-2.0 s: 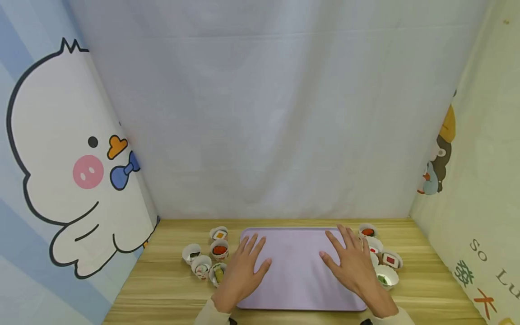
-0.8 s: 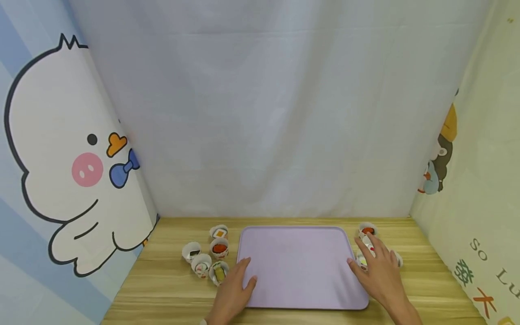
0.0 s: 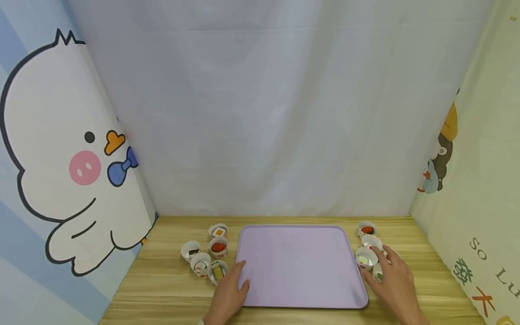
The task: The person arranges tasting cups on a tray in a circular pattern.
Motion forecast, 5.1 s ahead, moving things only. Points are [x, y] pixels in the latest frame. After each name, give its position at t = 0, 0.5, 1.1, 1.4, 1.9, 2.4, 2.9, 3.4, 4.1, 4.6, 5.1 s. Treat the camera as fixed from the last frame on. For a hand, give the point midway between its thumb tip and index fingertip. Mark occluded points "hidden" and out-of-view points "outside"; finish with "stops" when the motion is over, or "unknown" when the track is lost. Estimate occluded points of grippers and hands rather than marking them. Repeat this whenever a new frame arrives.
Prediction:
white cup with green leaves: [382, 273] [382, 273] [385, 275] [385, 275] [385, 275] [385, 275] [385, 276] [385, 273] [376, 259] [360, 247] [342, 238]
left hand: [244, 264] [238, 267] [235, 268] stops
right hand: [357, 254] [368, 259] [378, 263] [380, 264] [376, 267] [374, 267] [372, 266] [374, 265] [364, 252] [350, 241] [334, 233]

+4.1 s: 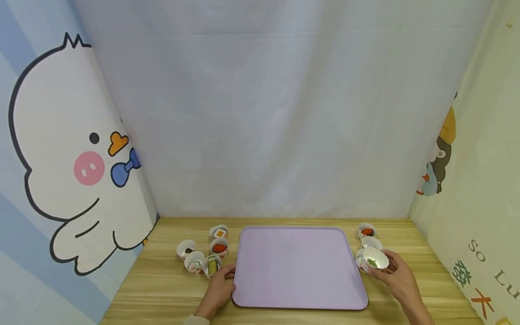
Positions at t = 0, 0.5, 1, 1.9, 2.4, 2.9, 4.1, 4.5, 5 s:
white cup with green leaves: [375, 260] [360, 248] [342, 239] [316, 232] [305, 232] [299, 230] [293, 231] stops
right hand: [364, 254] [350, 242] [334, 234] [309, 228] [299, 228] [293, 226] [292, 223] [298, 218] [319, 209]

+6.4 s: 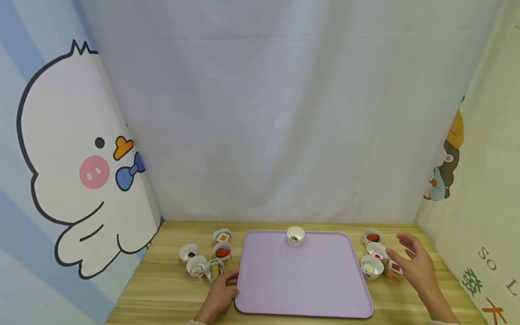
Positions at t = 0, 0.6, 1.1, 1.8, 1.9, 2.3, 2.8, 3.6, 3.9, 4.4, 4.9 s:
cup with red-labelled tea packet: [395, 268] [395, 268] [395, 268] [396, 267] [396, 267] [396, 267] [397, 267] [405, 266] [406, 261] [395, 250] [377, 243]
right hand: [381, 235] [391, 246] [389, 254] [384, 257] [384, 257] [382, 258] [382, 257] [391, 256] [393, 252] [381, 242] [366, 236]

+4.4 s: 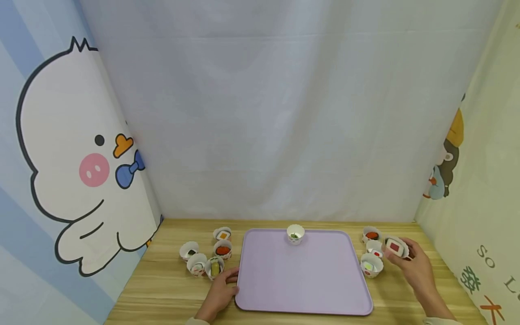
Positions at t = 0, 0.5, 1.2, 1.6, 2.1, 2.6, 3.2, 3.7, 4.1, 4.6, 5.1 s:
cup with red-labelled tea packet: [395, 248] [376, 241] [355, 234] [345, 234] [332, 235] [322, 237] [318, 241] [314, 242] stops
right hand: [381, 240] [365, 234] [342, 228] [333, 227] [323, 229] [313, 230] [310, 235] [306, 237] [305, 236] [307, 233] [311, 231]

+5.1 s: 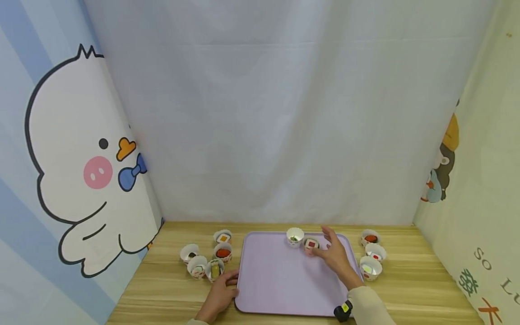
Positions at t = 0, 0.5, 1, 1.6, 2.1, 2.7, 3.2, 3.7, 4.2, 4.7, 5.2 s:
right hand: [310, 234] [315, 232] [326, 232] [342, 237] [359, 245] [371, 255] [369, 261] [364, 262] stops

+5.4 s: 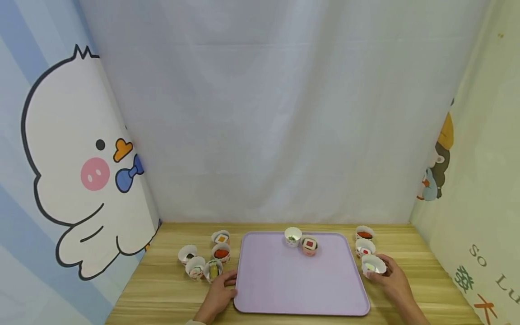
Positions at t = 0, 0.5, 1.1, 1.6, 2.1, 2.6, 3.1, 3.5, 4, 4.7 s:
white cup with pale green item: [374, 266] [375, 260] [368, 249] [354, 248] [339, 249] [332, 251] [327, 254] [324, 257] stops
right hand: [361, 259] [363, 250] [357, 241] [343, 240] [330, 242] [324, 245] [319, 248] [316, 251] [315, 251] [318, 241]

